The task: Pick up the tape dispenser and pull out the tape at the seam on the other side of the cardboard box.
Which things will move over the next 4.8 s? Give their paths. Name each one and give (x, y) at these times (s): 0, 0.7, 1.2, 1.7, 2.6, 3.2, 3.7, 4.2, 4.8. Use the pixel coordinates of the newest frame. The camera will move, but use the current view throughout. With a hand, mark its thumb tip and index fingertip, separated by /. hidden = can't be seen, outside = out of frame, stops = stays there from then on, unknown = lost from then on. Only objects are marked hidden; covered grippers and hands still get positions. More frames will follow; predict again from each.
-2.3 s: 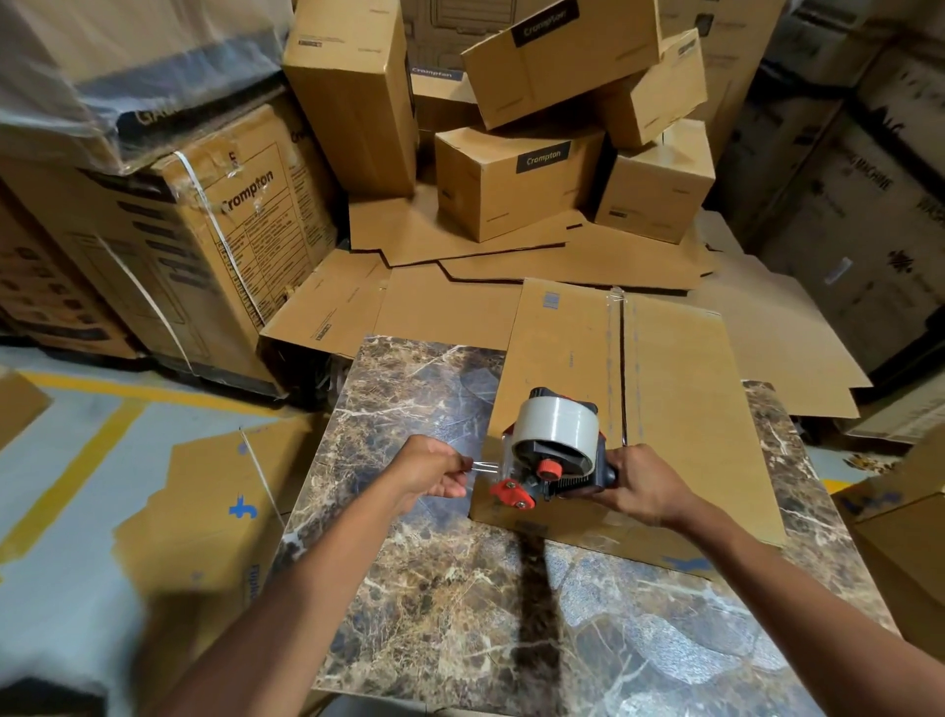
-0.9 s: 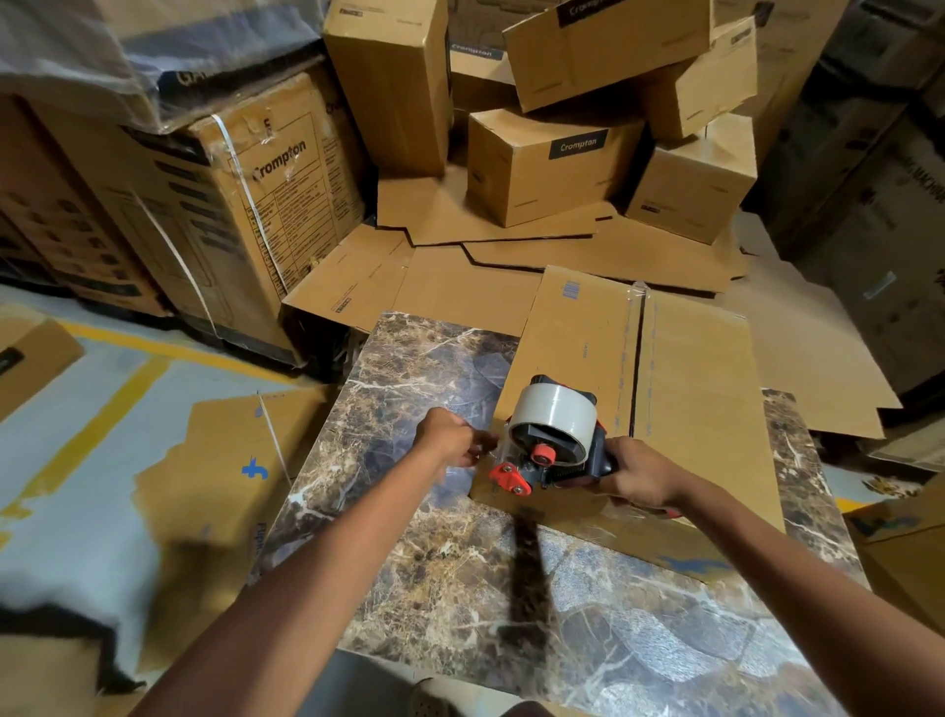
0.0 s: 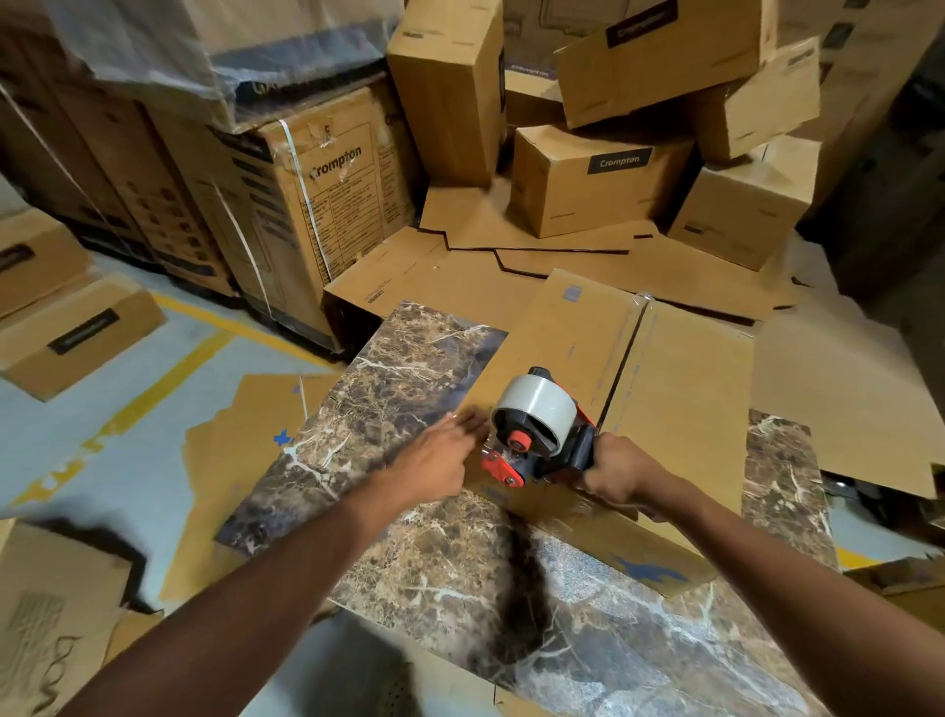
red and black tape dispenser: (536, 433) (567, 446) (618, 475) (618, 477) (733, 530) (756, 549) (815, 598) (831, 612) (834, 617)
left hand: (457, 451)/(484, 417) (470, 480)/(505, 435) (482, 481)/(526, 429) (530, 495)/(569, 443) (600, 533)/(637, 485) (660, 574)/(699, 514) (674, 572)/(699, 516) (778, 547)/(779, 513) (756, 557)/(771, 563)
right hand: (550, 473)/(556, 461) (592, 497)/(599, 485) (653, 524)/(664, 526) (665, 526)/(679, 532) (802, 586)/(816, 588) (837, 606)/(870, 615) (906, 665)/(922, 661) (935, 679)/outside outside

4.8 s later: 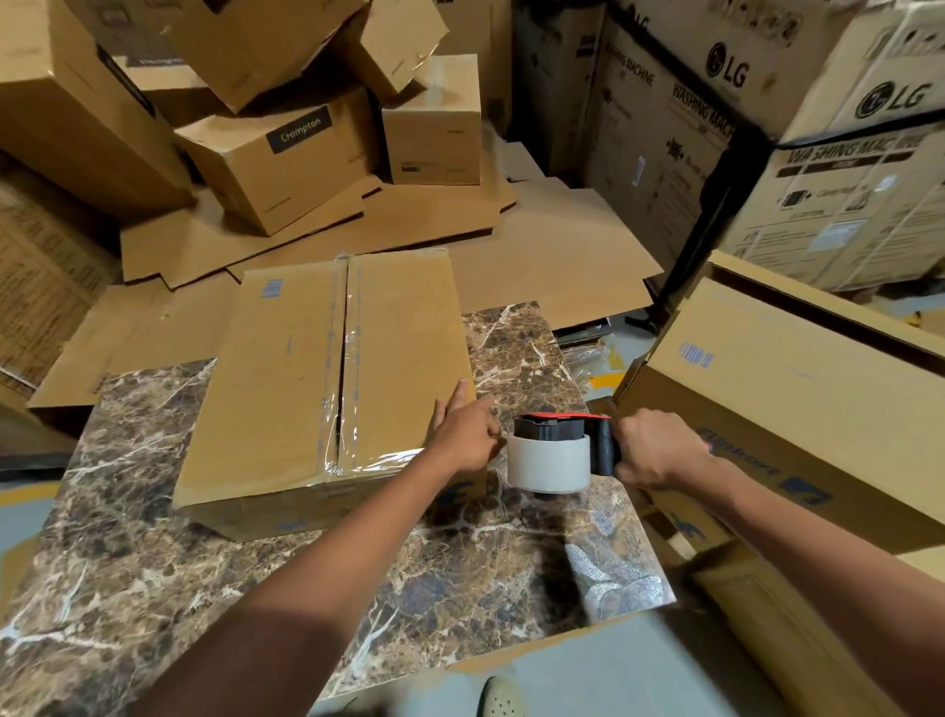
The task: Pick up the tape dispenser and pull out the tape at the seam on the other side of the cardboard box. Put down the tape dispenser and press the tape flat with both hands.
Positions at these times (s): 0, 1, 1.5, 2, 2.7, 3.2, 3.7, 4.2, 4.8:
left hand: (487, 441)/(501, 438) (500, 449)/(508, 459) (497, 445)/(503, 458) (493, 445)/(497, 460) (444, 408)/(455, 383) (442, 418)/(439, 381) (452, 428)/(445, 400) (471, 463)/(459, 416) (489, 455)/(459, 420)
right hand: (620, 458)/(632, 454) (624, 461)/(634, 459) (551, 488)/(561, 490) (531, 478)/(542, 493) (503, 388)/(498, 398) (488, 378)/(473, 370) (499, 375)/(476, 375) (500, 390)/(466, 391) (524, 377)/(472, 391)

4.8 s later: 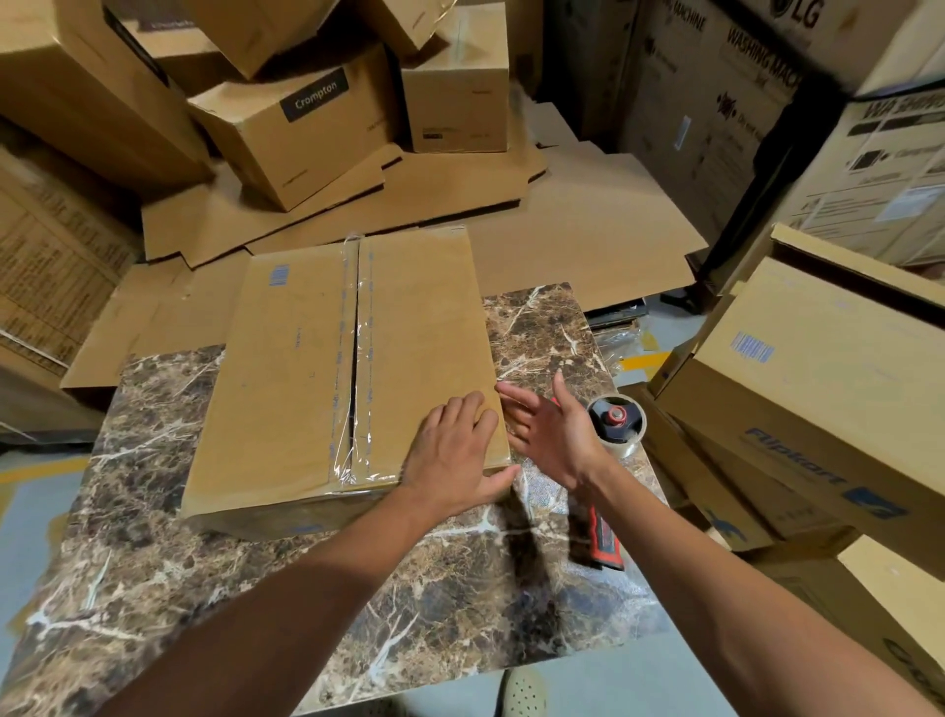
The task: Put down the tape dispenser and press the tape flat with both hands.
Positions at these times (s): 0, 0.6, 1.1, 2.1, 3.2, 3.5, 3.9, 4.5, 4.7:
left hand: (516, 462)/(482, 420) (448, 446)/(441, 413) (423, 479)/(424, 415) (381, 492)/(374, 412) (329, 495)/(331, 419) (291, 486)/(302, 418) (288, 500)/(293, 420) (242, 490)/(263, 436) (228, 471)/(244, 431)
right hand: (556, 375)/(497, 389) (487, 395)/(482, 394) (425, 456)/(434, 403) (393, 482)/(412, 412) (336, 502)/(368, 415) (304, 480)/(338, 427) (301, 501)/(338, 431) (254, 485)/(290, 425) (255, 486)/(293, 428)

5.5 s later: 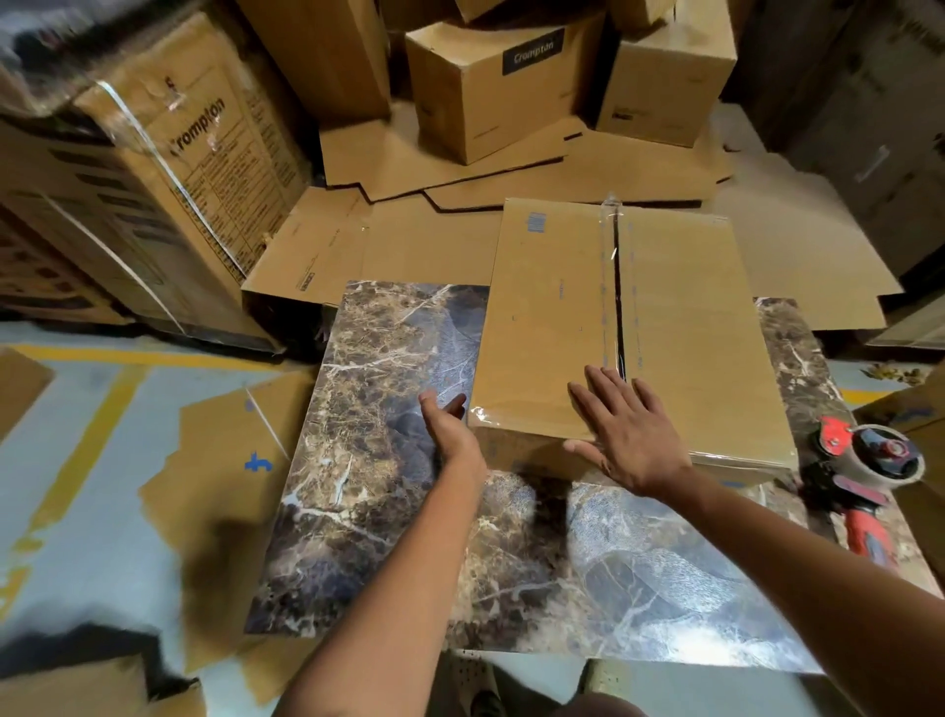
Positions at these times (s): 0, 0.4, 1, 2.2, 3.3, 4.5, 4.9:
brown cardboard box with taped seam: (622, 340) (622, 340) (622, 340) (622, 340) (622, 340) (588, 375) (575, 379)
left hand: (431, 389)/(459, 396) (480, 430)/(461, 403) (437, 415)/(455, 388) (488, 372)/(478, 350) (621, 415)/(594, 369) (577, 427)/(557, 425) (444, 294)/(433, 293)
right hand: (565, 435)/(580, 382) (527, 419)/(541, 373) (509, 440)/(521, 374) (544, 424)/(564, 372) (707, 435)/(741, 394) (599, 404)/(600, 398) (513, 345)/(531, 315)

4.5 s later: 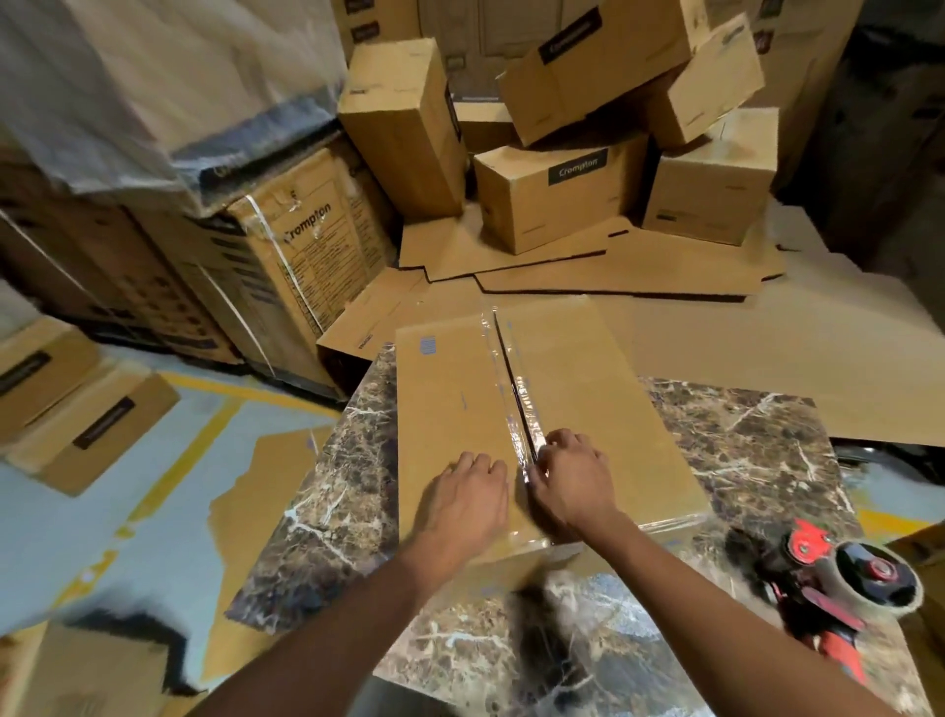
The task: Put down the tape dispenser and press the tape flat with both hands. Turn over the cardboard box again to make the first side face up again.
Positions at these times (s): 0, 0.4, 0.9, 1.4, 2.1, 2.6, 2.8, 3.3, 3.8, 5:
brown cardboard box with taped seam: (532, 436) (529, 439) (533, 433) (529, 430) (530, 437) (530, 437) (528, 432) (524, 421) (511, 394) (539, 408)
left hand: (502, 477)/(494, 475) (431, 356)/(427, 355) (416, 342)/(410, 340) (421, 355)/(409, 378) (409, 417)/(397, 404) (419, 389)/(424, 377) (414, 394)/(423, 388) (391, 390)/(397, 368) (407, 407)/(421, 372) (698, 482)/(702, 438)
right hand: (531, 461)/(542, 459) (474, 403)/(499, 381) (461, 386)/(494, 374) (426, 397)/(471, 374) (422, 413)/(465, 387) (424, 415)/(464, 390) (419, 416)/(459, 389) (400, 420)/(446, 396) (432, 451)/(455, 391) (771, 621)/(822, 613)

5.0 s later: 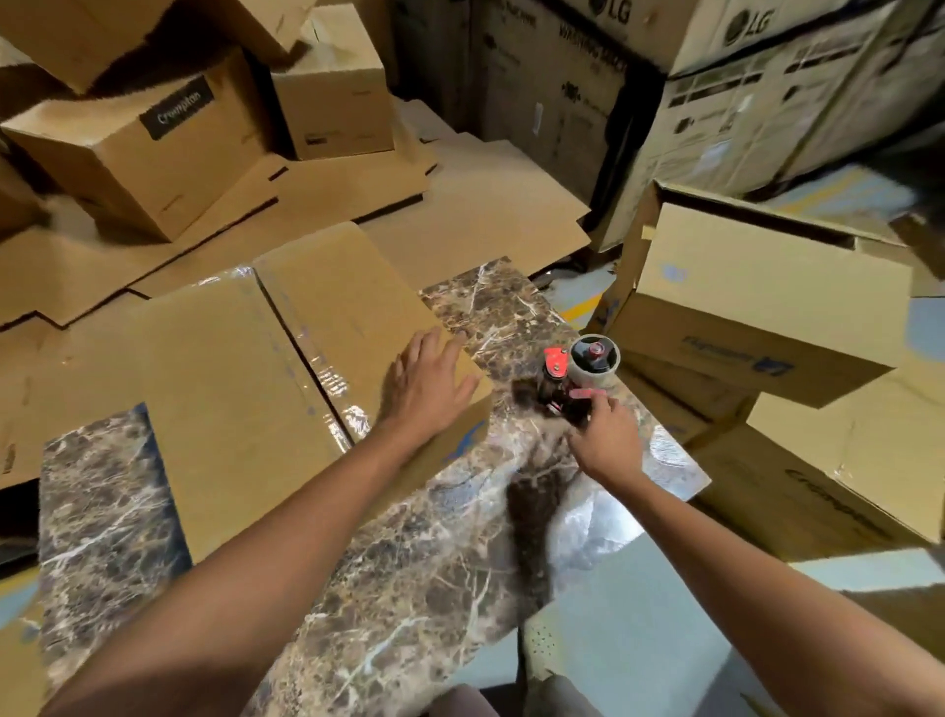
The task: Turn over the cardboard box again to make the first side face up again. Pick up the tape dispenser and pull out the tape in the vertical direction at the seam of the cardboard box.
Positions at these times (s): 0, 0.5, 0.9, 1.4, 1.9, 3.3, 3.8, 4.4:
red and black tape dispenser: (580, 380) (600, 380) (594, 354) (347, 373) (84, 573) (113, 615) (116, 616) (148, 587)
left hand: (477, 371)/(459, 334) (489, 397)/(465, 358) (444, 376)/(432, 362) (299, 389)/(340, 387) (206, 541)/(229, 517) (176, 595)/(193, 581) (164, 610)/(180, 595) (141, 600)/(156, 603)
right hand: (567, 432)/(586, 403) (575, 414)/(589, 435) (558, 406)/(561, 410) (416, 400)/(416, 397) (282, 497)/(296, 494) (296, 528)/(290, 525) (283, 541)/(299, 518) (311, 511)/(321, 498)

